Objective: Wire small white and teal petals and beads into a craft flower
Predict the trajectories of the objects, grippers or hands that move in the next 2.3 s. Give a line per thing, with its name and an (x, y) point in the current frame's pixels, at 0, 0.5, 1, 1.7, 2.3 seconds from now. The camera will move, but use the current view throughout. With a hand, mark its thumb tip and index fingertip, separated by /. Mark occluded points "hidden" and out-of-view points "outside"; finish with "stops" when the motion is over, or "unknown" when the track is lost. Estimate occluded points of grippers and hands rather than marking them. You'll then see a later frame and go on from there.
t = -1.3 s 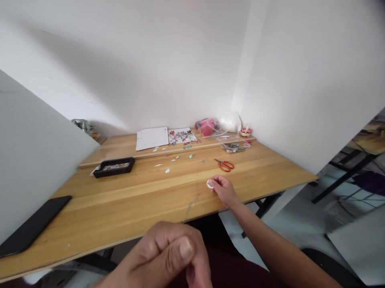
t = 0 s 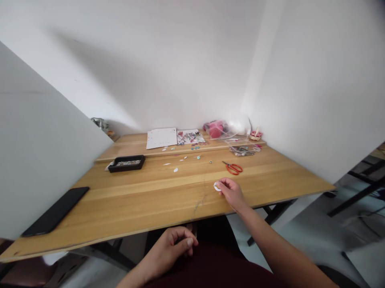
left hand: (196, 240)/(197, 248) (176, 244)/(177, 250) (167, 242)/(169, 245) (164, 242)/(167, 246) (164, 242)/(167, 246)

